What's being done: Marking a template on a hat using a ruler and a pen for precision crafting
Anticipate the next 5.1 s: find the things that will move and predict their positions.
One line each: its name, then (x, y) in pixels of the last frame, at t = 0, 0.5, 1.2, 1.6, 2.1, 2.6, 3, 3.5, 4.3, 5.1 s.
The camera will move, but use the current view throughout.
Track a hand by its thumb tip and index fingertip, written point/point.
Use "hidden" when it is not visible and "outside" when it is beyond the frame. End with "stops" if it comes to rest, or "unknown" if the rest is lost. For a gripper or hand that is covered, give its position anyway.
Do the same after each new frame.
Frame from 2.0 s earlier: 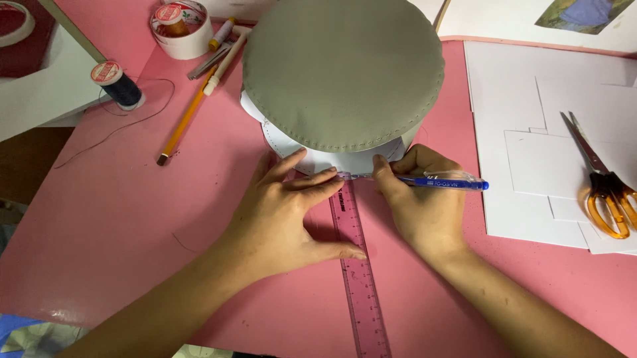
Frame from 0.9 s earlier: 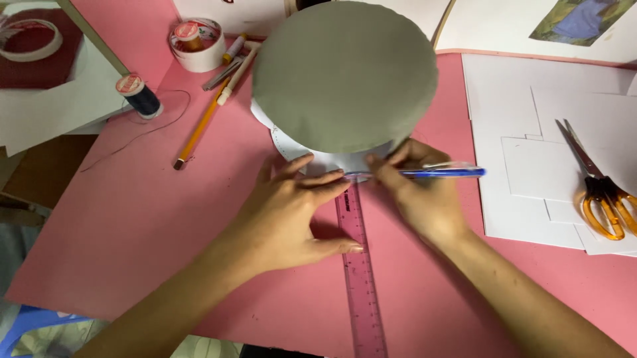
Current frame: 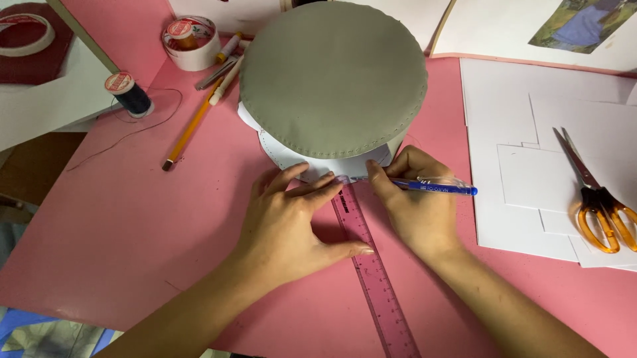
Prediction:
blue pen: (413, 185) (411, 184) (411, 186) (410, 187) (410, 186) (426, 182) (445, 168) (465, 172) (420, 199) (417, 199)
right hand: (371, 164)/(391, 189) (371, 164)/(391, 186) (372, 165)/(390, 189) (371, 166)/(388, 189) (371, 165)/(390, 189) (385, 160)/(398, 185) (382, 169)/(414, 181) (410, 178)/(423, 172) (385, 191)/(393, 195) (381, 191)/(385, 192)

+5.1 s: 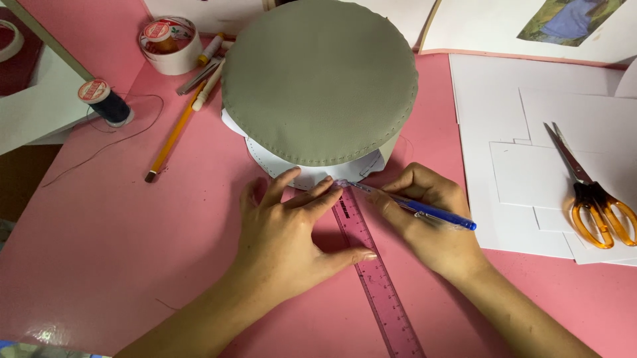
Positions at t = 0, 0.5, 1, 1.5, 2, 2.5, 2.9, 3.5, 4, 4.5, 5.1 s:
pink transparent ruler: (373, 271) (373, 271) (361, 270) (361, 267) (361, 267) (362, 267) (381, 268) (392, 272) stops
blue pen: (411, 204) (411, 204) (412, 206) (404, 209) (404, 209) (403, 209) (443, 194) (431, 197) (426, 198) stops
left hand: (372, 261)/(337, 191) (373, 262)/(338, 192) (363, 258)/(326, 190) (363, 257)/(325, 196) (363, 257)/(325, 195) (362, 258)/(327, 194) (377, 254)/(337, 187) (385, 260)/(345, 188) stops
right hand: (374, 197)/(378, 198) (375, 196)/(381, 199) (370, 194)/(381, 199) (365, 198)/(374, 204) (368, 200)/(375, 204) (369, 201)/(373, 206) (406, 182)/(410, 191) (394, 189)/(399, 192) (389, 188)/(390, 193) stops

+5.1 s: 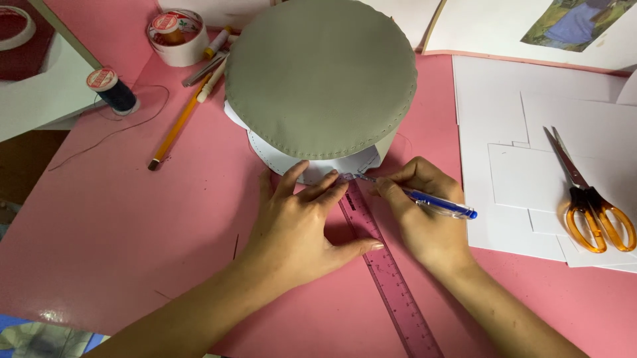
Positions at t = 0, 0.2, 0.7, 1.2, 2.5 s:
pink transparent ruler: (382, 265) (381, 264) (392, 263) stops
right hand: (384, 183)/(383, 187) (393, 177)/(401, 188) (389, 183)/(396, 189) (385, 181)/(390, 188) (383, 191)/(385, 198)

